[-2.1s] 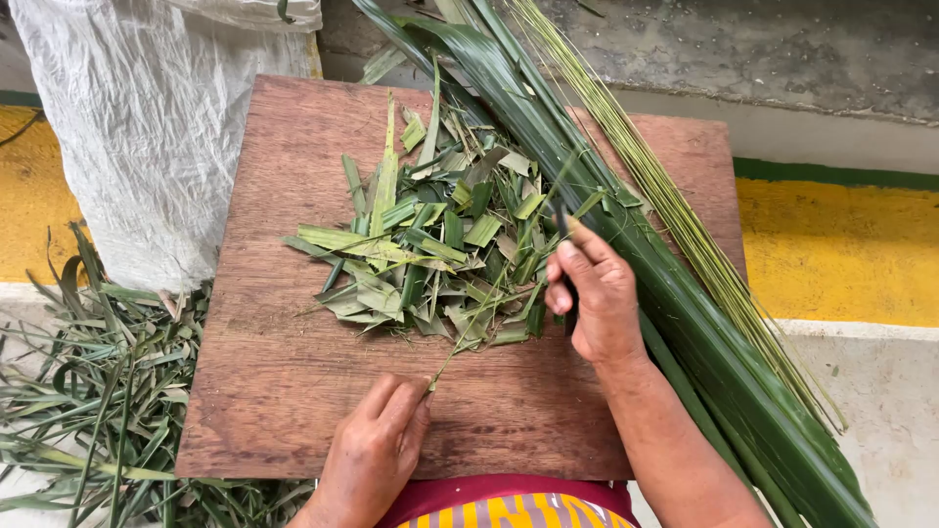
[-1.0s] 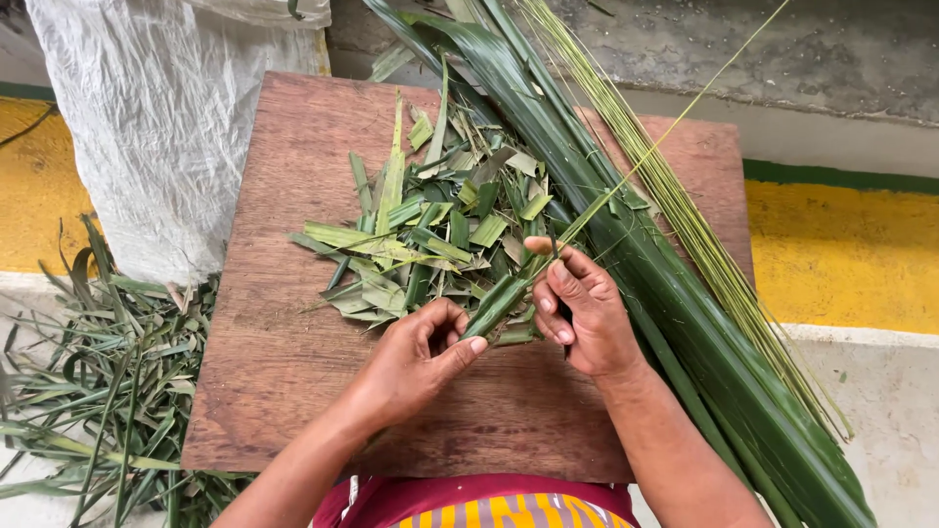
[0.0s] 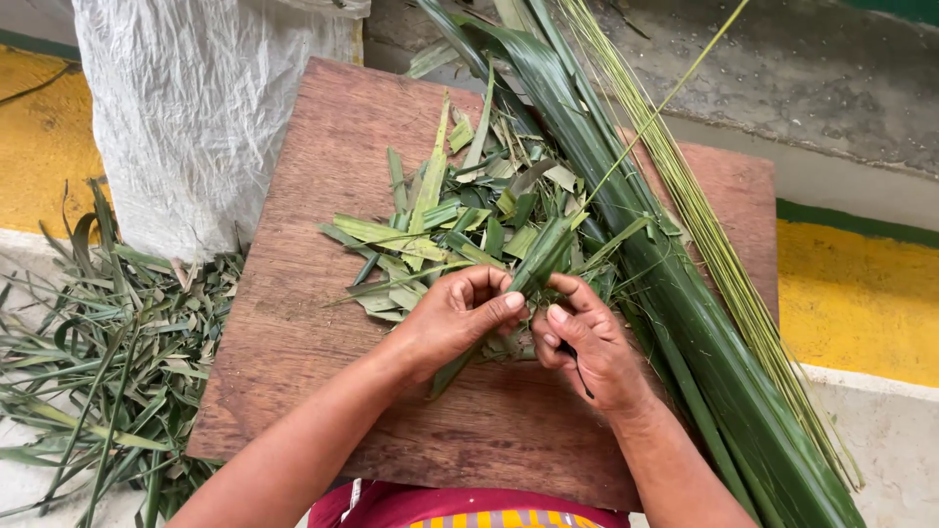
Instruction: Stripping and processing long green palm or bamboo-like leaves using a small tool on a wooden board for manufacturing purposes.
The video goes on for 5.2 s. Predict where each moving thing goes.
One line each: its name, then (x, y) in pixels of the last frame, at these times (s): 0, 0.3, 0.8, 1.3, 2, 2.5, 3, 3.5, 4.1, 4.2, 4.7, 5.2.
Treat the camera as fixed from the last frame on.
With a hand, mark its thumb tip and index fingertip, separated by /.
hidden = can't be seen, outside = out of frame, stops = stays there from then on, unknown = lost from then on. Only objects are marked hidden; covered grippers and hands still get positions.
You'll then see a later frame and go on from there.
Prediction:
small black knife: (562, 345) (554, 343) (557, 307) (606, 287) (530, 316) (533, 311) (637, 268) (589, 328) (547, 335) (545, 337) (552, 314) (562, 300)
palm leaflet with long thin midrib: (590, 198) (581, 195) (580, 201) (615, 221) (650, 202) (629, 186) (649, 194) (617, 216) (566, 193) (563, 192) (567, 202) (627, 192)
left hand: (519, 302)/(520, 298) (514, 300)/(519, 297) (516, 309)/(519, 306) (525, 337)/(522, 334) (492, 317)/(503, 296) (498, 317)/(505, 297) (507, 325)/(515, 313) (526, 329)/(531, 313) (507, 301)/(503, 296) (506, 298)/(502, 294) (510, 306)/(507, 304) (504, 305)/(504, 295)
right hand: (557, 315)/(538, 282) (550, 321)/(532, 278) (543, 318)/(561, 264) (586, 294)/(610, 243) (526, 321)/(512, 301) (526, 312)/(521, 279) (610, 269)/(645, 223) (582, 297)/(567, 260) (538, 328)/(526, 280) (533, 325)/(523, 276) (534, 317)/(552, 263) (562, 304)/(562, 256)

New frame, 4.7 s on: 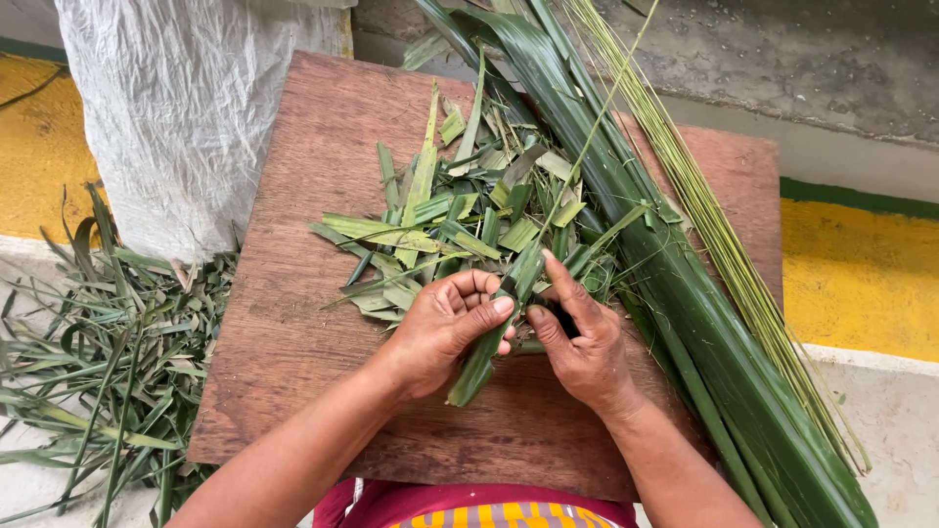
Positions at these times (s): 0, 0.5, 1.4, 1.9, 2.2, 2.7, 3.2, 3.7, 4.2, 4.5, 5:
small black knife: (549, 308) (559, 293) (576, 269) (524, 296) (564, 293) (643, 269) (562, 298) (559, 292) (582, 292) (651, 268) (601, 315)
palm leaflet with long thin midrib: (560, 194) (622, 181) (624, 186) (622, 178) (639, 183) (685, 200) (578, 179) (620, 194) (639, 196) (687, 206) (597, 185)
left hand: (504, 301)/(502, 300) (499, 301)/(498, 291) (501, 318)/(502, 310) (506, 306)/(499, 295) (504, 317)/(503, 299) (503, 330)/(509, 316) (498, 305)/(492, 296) (506, 327)/(497, 320) (514, 336)/(505, 328) (517, 345)/(508, 336) (493, 305)/(482, 297)
right hand: (531, 312)/(547, 256) (559, 298)/(558, 248) (564, 275)/(565, 242) (523, 309)/(515, 266) (559, 290)/(550, 255) (644, 254)/(641, 224) (566, 295)/(560, 245) (555, 297)/(540, 264) (575, 284)/(563, 254) (647, 251)/(634, 232) (604, 271)/(585, 233)

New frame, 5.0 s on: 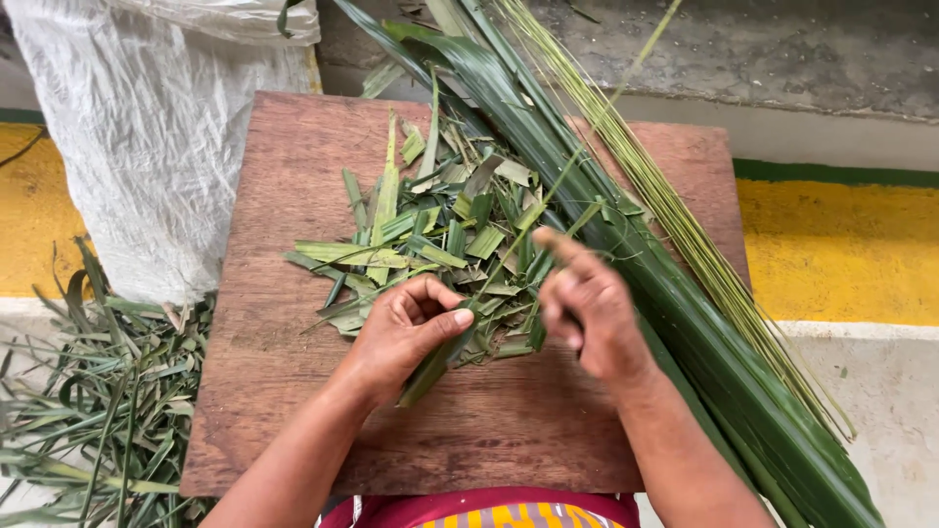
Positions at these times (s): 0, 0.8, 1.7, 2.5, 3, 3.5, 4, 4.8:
small black knife: (569, 315) (535, 346) (500, 328) (525, 318) (488, 335) (489, 317) (560, 272) (596, 278)
palm leaflet with long thin midrib: (553, 191) (536, 184) (523, 184) (547, 185) (563, 177) (567, 176) (598, 183) (621, 191)
left hand: (466, 315)/(455, 309) (475, 322)/(467, 319) (467, 323)/(470, 319) (472, 317)/(465, 312) (449, 328)/(449, 312) (459, 327)/(453, 316) (466, 333)/(462, 333) (480, 336)/(473, 335)
right hand: (567, 272)/(547, 238) (521, 312)/(495, 285) (503, 336)/(483, 302) (522, 314)/(521, 248) (480, 329)/(456, 300) (490, 328)/(475, 292) (551, 268)/(546, 229) (595, 246)/(581, 221)

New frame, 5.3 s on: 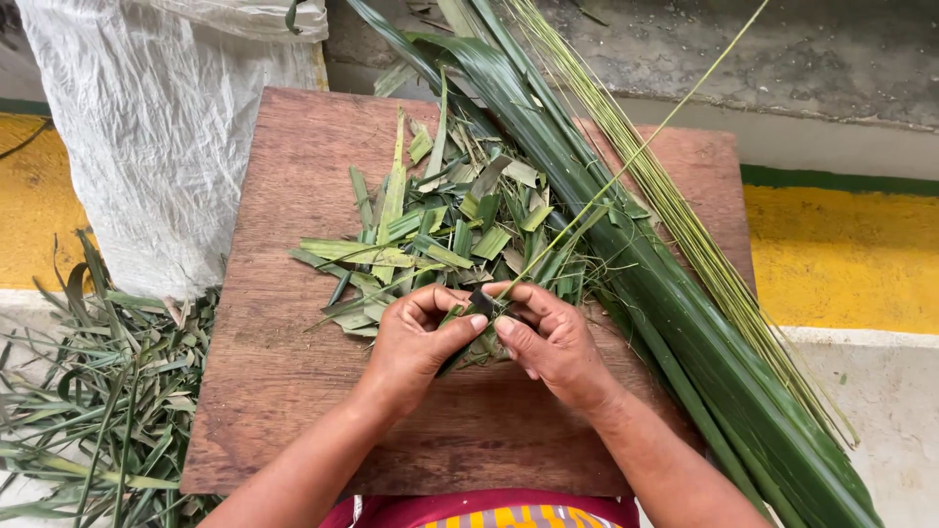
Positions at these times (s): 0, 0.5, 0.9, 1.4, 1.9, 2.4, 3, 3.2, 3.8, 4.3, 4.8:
small black knife: (500, 315) (615, 274) (646, 260) (642, 257) (680, 251) (478, 335) (560, 312) (578, 301) (633, 264) (545, 322) (568, 304)
palm leaflet with long thin midrib: (605, 188) (653, 202) (682, 203) (661, 210) (608, 247) (538, 189) (596, 200) (602, 211) (589, 247) (385, 325) (307, 395)
left hand: (478, 323)/(469, 318) (487, 343)/(475, 339) (435, 343)/(441, 336) (359, 388)/(360, 380) (227, 372)/(216, 377) (441, 349)/(430, 360) (445, 385)/(435, 384) (411, 410)/(400, 407) (272, 456)/(262, 460) (393, 343)/(395, 328) (481, 444)/(496, 396)
right hand: (500, 323)/(486, 288) (616, 252)/(601, 230) (655, 234)/(642, 217) (650, 230)/(639, 214) (704, 226)/(706, 204) (478, 350)/(462, 297) (547, 283)/(528, 269) (571, 269)/(552, 256) (641, 231)/(625, 217) (520, 324)/(481, 295) (535, 291)/(533, 304)

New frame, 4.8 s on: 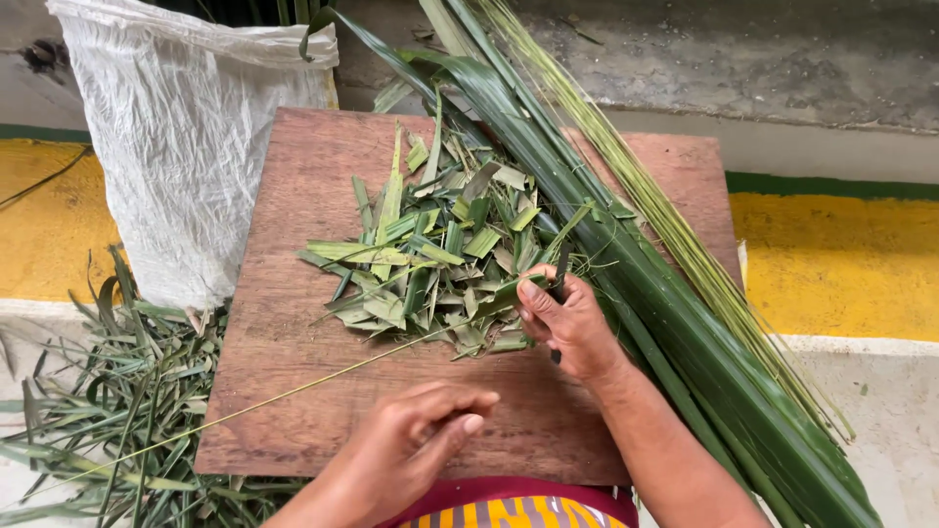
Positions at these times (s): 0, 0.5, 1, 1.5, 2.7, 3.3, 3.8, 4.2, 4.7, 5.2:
small black knife: (559, 299) (535, 288) (513, 317) (550, 254) (474, 333) (553, 274) (481, 321) (550, 277) (480, 323) (537, 312)
palm leaflet with long thin midrib: (315, 381) (423, 352) (419, 426) (395, 441) (410, 428) (409, 428) (418, 423) (409, 423) (406, 435) (391, 379)
left hand: (475, 428)/(492, 386) (448, 339)/(466, 320) (457, 346)/(471, 322) (431, 385)/(448, 358) (439, 341)/(459, 303) (439, 380)/(461, 343) (452, 348)/(470, 328) (442, 377)/(460, 344) (438, 361)/(459, 324) (424, 355)/(410, 294)
right hand: (528, 287)/(526, 300) (542, 268)/(526, 251) (490, 316)/(530, 235) (542, 270)/(537, 232) (471, 344)/(503, 255) (531, 283)/(524, 241) (475, 339)/(509, 249) (530, 285)/(522, 249) (475, 341)/(511, 246) (508, 307)/(537, 228)

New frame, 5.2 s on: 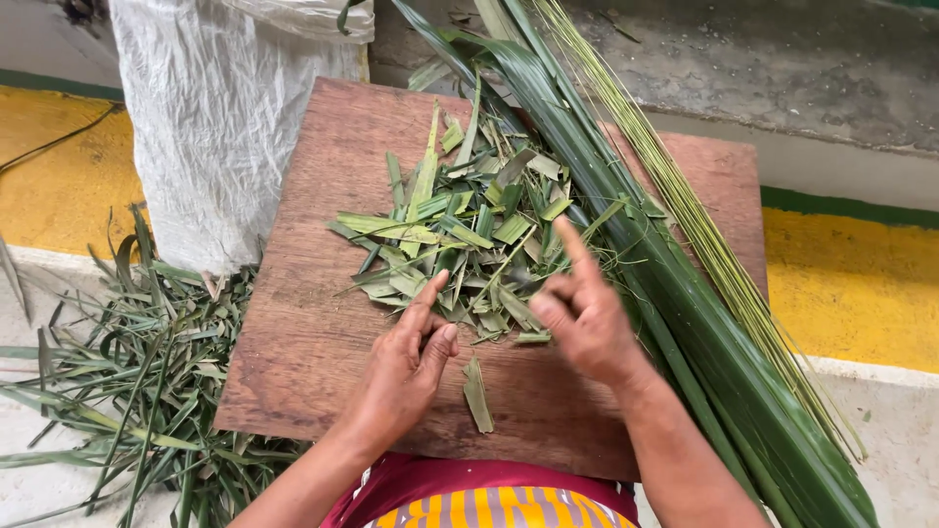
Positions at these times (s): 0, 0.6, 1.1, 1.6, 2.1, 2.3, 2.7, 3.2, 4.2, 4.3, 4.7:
small black knife: (569, 298) (608, 266) (665, 322) (847, 353) (830, 354) (658, 363) (537, 352) (487, 337) (660, 388) (666, 378) (719, 361)
palm leaflet with long thin midrib: (418, 352) (427, 353) (636, 333) (798, 317) hidden hidden hidden hidden hidden hidden hidden
short pale green leaf piece: (477, 396) (477, 396) (477, 396) (470, 371) (462, 342) (458, 329) (474, 352) (474, 352) hidden hidden hidden
left hand: (454, 331)/(444, 269) (452, 341)/(420, 266) (531, 359)/(543, 318) (522, 423)/(539, 401) (462, 349)/(503, 320) (511, 364)/(542, 341) (545, 369)/(543, 326) (479, 319)/(511, 294) (606, 296)/(608, 259) (575, 280)/(583, 267) (541, 311)/(532, 284)
right hand: (541, 290)/(575, 215) (580, 268)/(621, 212) (664, 324)/(671, 308) (834, 358)/(851, 360) (823, 361)/(836, 351) (649, 377)/(658, 323) (534, 362)/(563, 303) (524, 403)/(555, 328) (635, 359)/(612, 351) (645, 357)/(636, 343) (712, 368)/(739, 333)

